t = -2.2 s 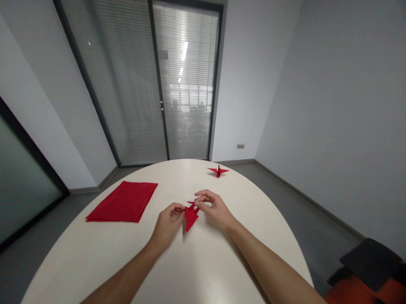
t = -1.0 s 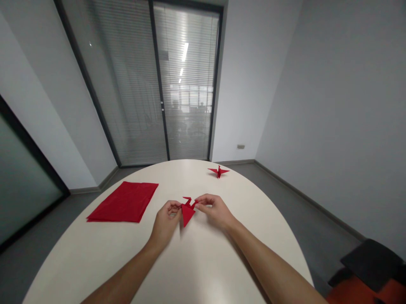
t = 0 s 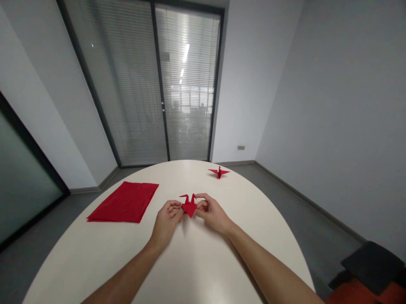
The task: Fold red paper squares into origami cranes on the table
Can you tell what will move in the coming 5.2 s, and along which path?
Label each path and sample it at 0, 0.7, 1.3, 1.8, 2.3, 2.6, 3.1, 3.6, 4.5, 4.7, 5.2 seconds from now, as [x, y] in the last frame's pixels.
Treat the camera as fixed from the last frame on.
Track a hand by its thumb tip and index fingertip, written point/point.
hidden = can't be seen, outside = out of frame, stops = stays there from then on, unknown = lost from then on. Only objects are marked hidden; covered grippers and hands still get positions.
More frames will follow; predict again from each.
red origami crane: [189, 208] [190, 210] [190, 212] [196, 199] [221, 186] [222, 180] [219, 181] [219, 181] [216, 177] stops
left hand: [185, 208]/[181, 206] [186, 209]/[184, 206] [186, 209]/[184, 207] [184, 208]/[182, 206] [184, 218]/[185, 211] [184, 217]/[185, 211] [183, 215]/[185, 210] [184, 215]/[186, 210] [184, 215]/[186, 210] [182, 212]/[185, 207] [158, 208]/[151, 201]
right hand: [192, 212]/[193, 199] [194, 210]/[194, 207] [194, 204]/[194, 209] [201, 198]/[202, 197] [226, 187]/[228, 186] [227, 183]/[228, 182] [224, 188]/[224, 186] [224, 190]/[221, 188] [216, 187]/[216, 182] [216, 188]/[215, 184] [216, 196]/[216, 192]

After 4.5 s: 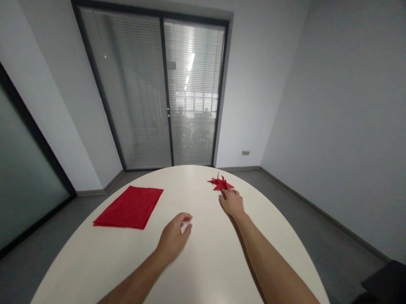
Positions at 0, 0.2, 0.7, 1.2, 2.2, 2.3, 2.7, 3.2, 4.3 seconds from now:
red paper square: [131, 207] [131, 207] [132, 208] [139, 204] [191, 228] [194, 232] [200, 241] [198, 235] [198, 232]
left hand: [190, 225]/[192, 220] [188, 222]/[190, 217] [164, 217]/[157, 209] [150, 214]/[158, 202] [159, 207]/[150, 202] [165, 207]/[161, 198] [192, 239]/[199, 221] [194, 237]/[193, 218] [192, 235]/[192, 217]
right hand: [222, 195]/[222, 190] [222, 197]/[221, 193] [222, 206]/[222, 201] [224, 209]/[222, 203] [189, 250]/[190, 222] [191, 256]/[193, 225] [194, 231]/[189, 217] [200, 220]/[205, 206] [203, 218]/[209, 204]

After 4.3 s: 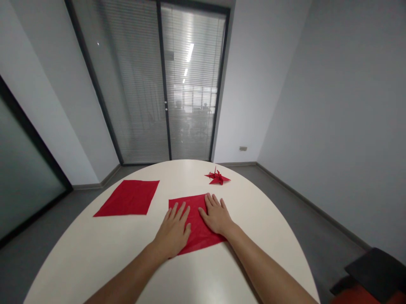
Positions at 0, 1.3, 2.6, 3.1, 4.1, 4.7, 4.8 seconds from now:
red paper square: [195, 221] [192, 214] [190, 211] [191, 210] [191, 209] [191, 213] [191, 213]
left hand: [189, 224]/[189, 208] [190, 226]/[192, 209] [190, 230]/[193, 217] [189, 226]/[191, 221] [178, 208]/[176, 206] [174, 210]/[174, 200] [176, 211]/[178, 198]
right hand: [199, 208]/[205, 195] [191, 218]/[191, 202] [203, 237]/[197, 216] [205, 230]/[197, 218] [210, 203]/[210, 211] [207, 201]/[209, 204] [206, 200]/[207, 201]

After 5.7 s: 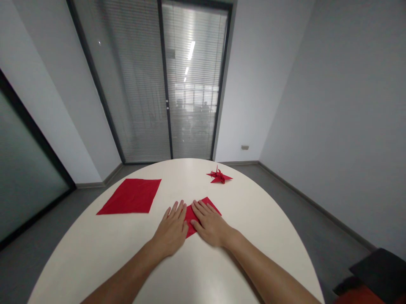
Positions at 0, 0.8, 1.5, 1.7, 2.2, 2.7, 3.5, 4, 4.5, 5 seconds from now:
red paper square: [191, 219] [194, 216] [192, 211] [193, 210] [192, 210] [193, 210] [192, 204] [192, 199] [189, 205] [194, 206]
left hand: [186, 222]/[187, 207] [195, 228]/[192, 209] [189, 219]/[191, 206] [190, 221]/[191, 208] [191, 219]/[191, 208] [189, 217]/[190, 207] [187, 211]/[191, 205] [183, 206]/[189, 195] [187, 207]/[186, 193] [183, 207]/[190, 202]
right hand: [191, 221]/[191, 205] [201, 212]/[202, 199] [197, 216]/[199, 199] [197, 221]/[198, 200] [198, 222]/[197, 201] [196, 224]/[197, 201] [197, 215]/[195, 202] [203, 207]/[195, 197] [191, 225]/[188, 198] [202, 205]/[196, 197]

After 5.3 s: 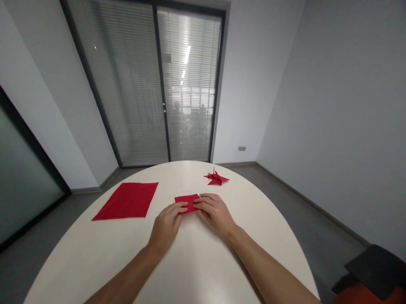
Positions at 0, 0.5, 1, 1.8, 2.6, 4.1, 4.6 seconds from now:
red paper square: [188, 203] [193, 215] [193, 220] [191, 215] [191, 218] [192, 218] [192, 223]
left hand: [179, 213]/[187, 211] [190, 227]/[195, 222] [189, 227]/[195, 214] [189, 227]/[192, 217] [179, 212]/[184, 206] [183, 219]/[187, 219] [182, 212]/[187, 209]
right hand: [199, 208]/[193, 208] [207, 214]/[193, 209] [198, 218]/[194, 205] [198, 226]/[191, 217] [200, 210]/[195, 202] [198, 213]/[193, 210] [202, 217]/[194, 210]

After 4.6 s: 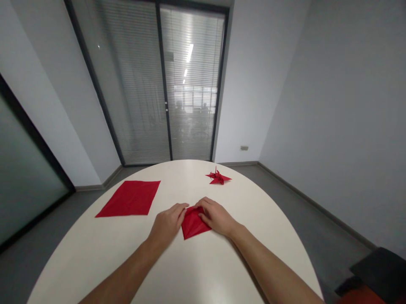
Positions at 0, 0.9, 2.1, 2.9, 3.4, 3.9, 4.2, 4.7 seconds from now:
red paper square: [193, 222] [191, 216] [195, 212] [193, 209] [193, 209] [193, 208] [194, 209] [196, 213]
left hand: [183, 210]/[189, 207] [172, 208]/[179, 205] [189, 223]/[192, 213] [185, 216]/[189, 217] [186, 216]/[188, 219] [185, 216]/[187, 220] [185, 219]/[187, 220] [186, 220]/[189, 220]
right hand: [204, 216]/[195, 209] [198, 220]/[191, 211] [206, 224]/[202, 221] [206, 207]/[202, 200] [204, 205]/[200, 198] [205, 204]/[202, 200] [207, 206]/[204, 204] [214, 206]/[207, 209]

